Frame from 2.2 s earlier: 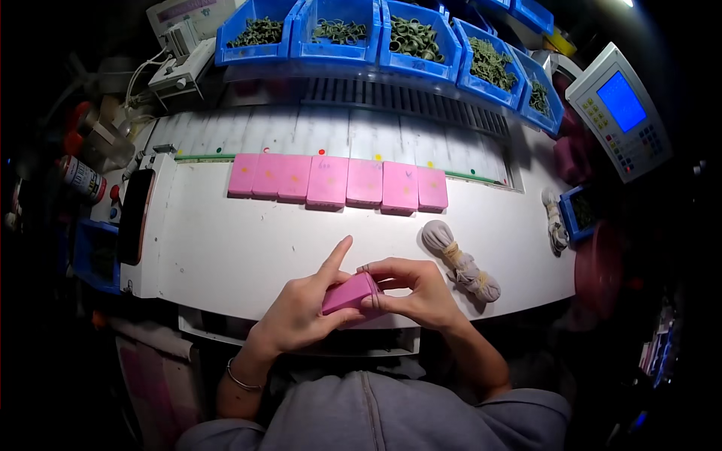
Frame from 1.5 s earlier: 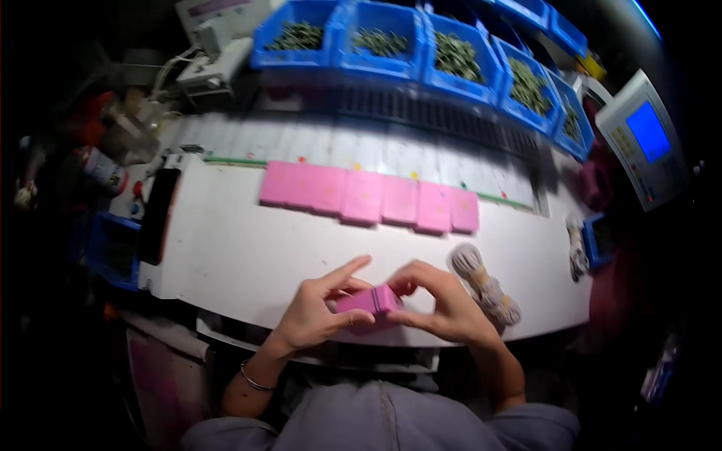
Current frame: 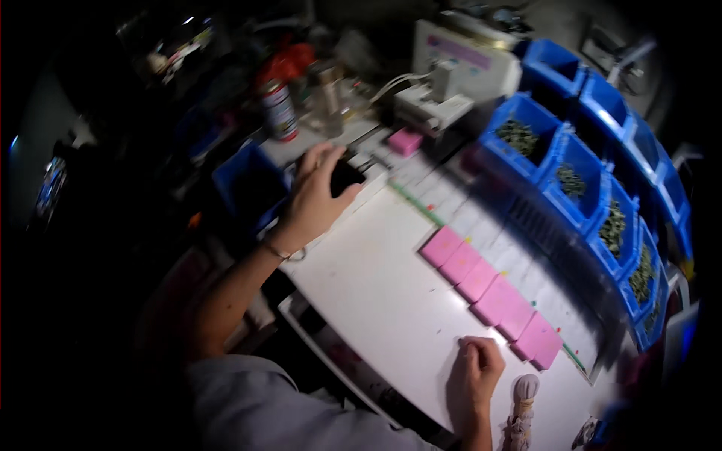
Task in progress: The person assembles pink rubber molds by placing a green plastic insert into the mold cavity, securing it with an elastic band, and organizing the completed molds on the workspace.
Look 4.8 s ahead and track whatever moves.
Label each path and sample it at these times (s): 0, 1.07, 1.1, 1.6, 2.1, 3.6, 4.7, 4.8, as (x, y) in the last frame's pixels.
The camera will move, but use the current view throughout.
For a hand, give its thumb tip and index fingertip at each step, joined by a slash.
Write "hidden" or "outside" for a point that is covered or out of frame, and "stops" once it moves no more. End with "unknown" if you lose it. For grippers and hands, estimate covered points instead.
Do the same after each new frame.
pale pink rubber mold: hidden (233, 332) (234, 335) (280, 335) (468, 379) (467, 368) (470, 417) (469, 416)
large pink rubber mold: hidden (217, 341) (219, 343) (251, 338) (426, 316) (434, 312) stops
small pink rubber mold with band: hidden (203, 350) (207, 352) (226, 339) (410, 296) stops
green wax ring: hidden hidden hidden hidden hidden (451, 392) (471, 413) (470, 413)
left hand: (353, 188)/(342, 147) (224, 367)/(200, 339) (226, 366)/(203, 337) (253, 354)/(239, 314) (408, 329)/(436, 278) (451, 320)/(484, 334) (482, 387)/(475, 404) (482, 391)/(470, 407)
right hand: (471, 347)/(468, 342) (247, 346)/(229, 325) (246, 344)/(227, 322) (281, 352)/(268, 310) (440, 392)/(488, 352) (445, 420)/(461, 409) (481, 413)/(502, 392) (487, 410)/(498, 394)

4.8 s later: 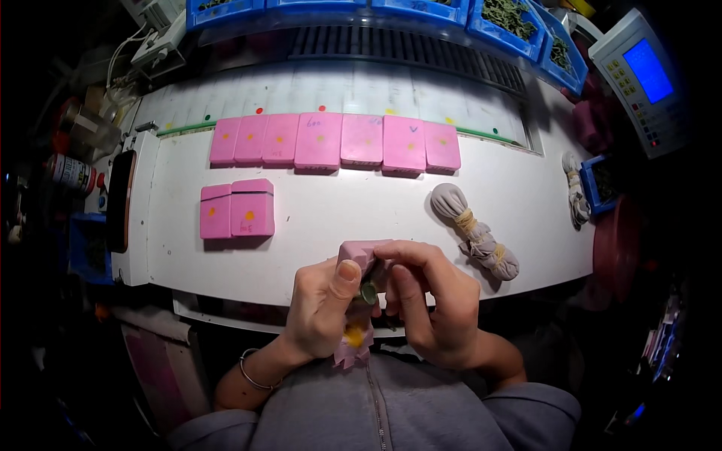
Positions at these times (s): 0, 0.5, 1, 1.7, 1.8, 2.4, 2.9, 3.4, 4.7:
pale pink rubber mold: (357, 302) (359, 284) (357, 305) (333, 248) (333, 248) (333, 248) (333, 248) (333, 248) (358, 274)
green wax ring: (368, 291) (370, 289) (376, 295) (409, 314) (407, 324) (377, 299) (362, 297) (369, 273) hidden
left hand: (345, 260)/(379, 278) (345, 252)/(367, 294) (352, 226)/(397, 287) (406, 337)/(409, 275) (404, 338)/(409, 289) (386, 314)/(372, 252) (365, 307)/(364, 276) (369, 291)/(356, 249) (320, 227)/(381, 211)
right hand: (391, 273)/(382, 247) (385, 277)/(386, 261) (400, 297)/(411, 287) (427, 335)/(458, 327) (418, 357)/(440, 348) (399, 326)/(404, 315) (386, 302)/(383, 327) (393, 292)/(390, 279) (392, 204)/(377, 201)

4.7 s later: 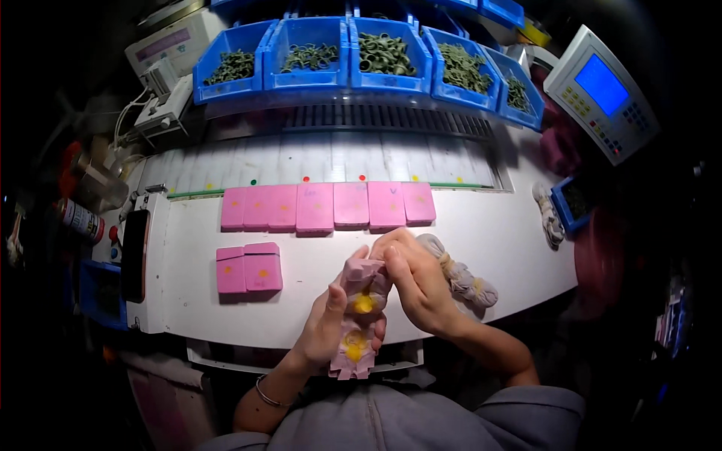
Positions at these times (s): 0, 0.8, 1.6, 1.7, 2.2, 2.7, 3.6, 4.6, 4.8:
pale pink rubber mold: (359, 316) (371, 300) (371, 296) (370, 293) (366, 278) (372, 302) (361, 324) (365, 316) (363, 316)
gray cloth powder bag: (459, 276) (435, 276) (411, 285) (412, 287) (433, 297) (433, 297) (433, 297) (405, 306) (409, 301)
left hand: (327, 281)/(373, 265) (354, 268)/(383, 281) (341, 250)/(385, 266) (344, 252)/(381, 265) (362, 279)/(356, 260) (345, 269)/(381, 290) (334, 277)/(366, 272) (333, 265)/(361, 258) (336, 267)/(362, 260)
right hand: (381, 259)/(369, 258) (437, 291)/(424, 249) (406, 308)/(381, 284) (403, 305)/(382, 281) (419, 304)/(408, 275) (392, 345)/(375, 324) (411, 292)/(415, 248) (410, 328)/(384, 298) (415, 327)/(389, 293)

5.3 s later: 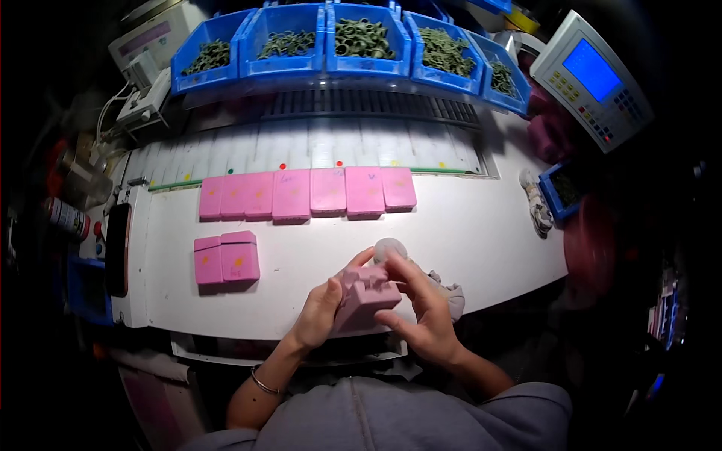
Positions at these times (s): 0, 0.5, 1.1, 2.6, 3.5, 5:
pale pink rubber mold: (365, 298) (384, 298) (326, 280) (234, 243) (148, 140) hidden
large pink rubber mold: (239, 256) (239, 256) (239, 256) hidden (259, 250) (306, 292)
black elastic band: (238, 242) (238, 242) (238, 242) hidden (262, 236) (348, 273)
left hand: (333, 278)/(367, 251) (358, 302)/(358, 272) (318, 279)/(317, 261) (231, 249)/(248, 239) (252, 217)/(234, 194) (308, 286)/(321, 267)
right hand: (377, 314)/(385, 257) (368, 305)/(372, 275) (587, 136)/(589, 129) (546, 163)/(544, 156) (279, 282)/(275, 219) (369, 301)/(369, 267)

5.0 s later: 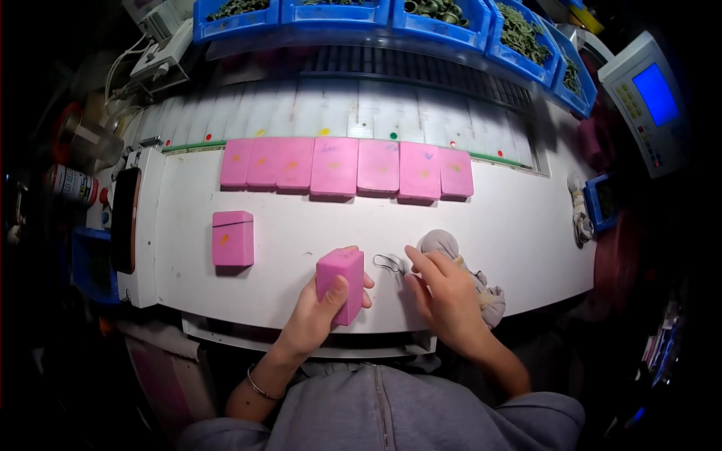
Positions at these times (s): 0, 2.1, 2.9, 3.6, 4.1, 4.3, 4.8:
large pink rubber mold: (341, 285) (322, 271) (342, 285) (374, 365) (378, 360) (375, 354) (378, 352)
green wax ring: hidden (353, 301) (372, 313) (397, 341) (401, 341) (400, 331) (385, 322)
black elastic band: (387, 263) (373, 253) stops
left hand: (344, 279)/(357, 252) (248, 282)/(332, 239) (343, 340)/(315, 232) (402, 346)/(405, 314) (406, 347)/(409, 312) (401, 339)/(402, 310) (399, 334)/(397, 315)
right hand: (404, 294)/(410, 257) (391, 326)/(386, 306) (398, 320)/(397, 306) (424, 352)/(430, 347) (419, 352)/(439, 349) (426, 342)/(438, 321) (414, 337)/(420, 318)

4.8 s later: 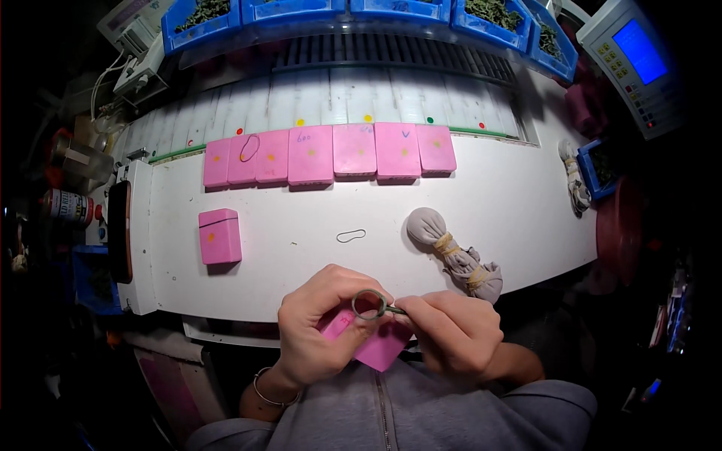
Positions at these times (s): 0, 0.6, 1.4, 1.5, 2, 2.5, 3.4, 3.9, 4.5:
large pink rubber mold: (367, 336) (347, 303) (316, 275) (334, 281) (370, 290) (378, 277) (373, 266) (358, 249) (385, 275)
gray cloth powder bag: (453, 254) (453, 254) (453, 254) (453, 254) (453, 254) (442, 250) (421, 261) (428, 273) (457, 257)
green wax ring: (370, 304) (351, 260) hidden hidden hidden hidden hidden hidden hidden
left hand: (386, 316)/(382, 296) (354, 276)/(350, 267) (249, 216)/(327, 210) (262, 223)/(347, 209) (336, 226)/(384, 223) (345, 212)/(398, 235) (345, 206)/(374, 202) (323, 207)/(353, 198) (326, 267)/(390, 211)
right hand: (403, 318)/(406, 297) (389, 281)/(386, 272) (313, 270)/(293, 235) (330, 243)/(327, 215) (427, 257)/(417, 224) (423, 273)/(407, 228) (417, 287)/(387, 246) (433, 297)/(400, 257) (386, 301)/(392, 230)

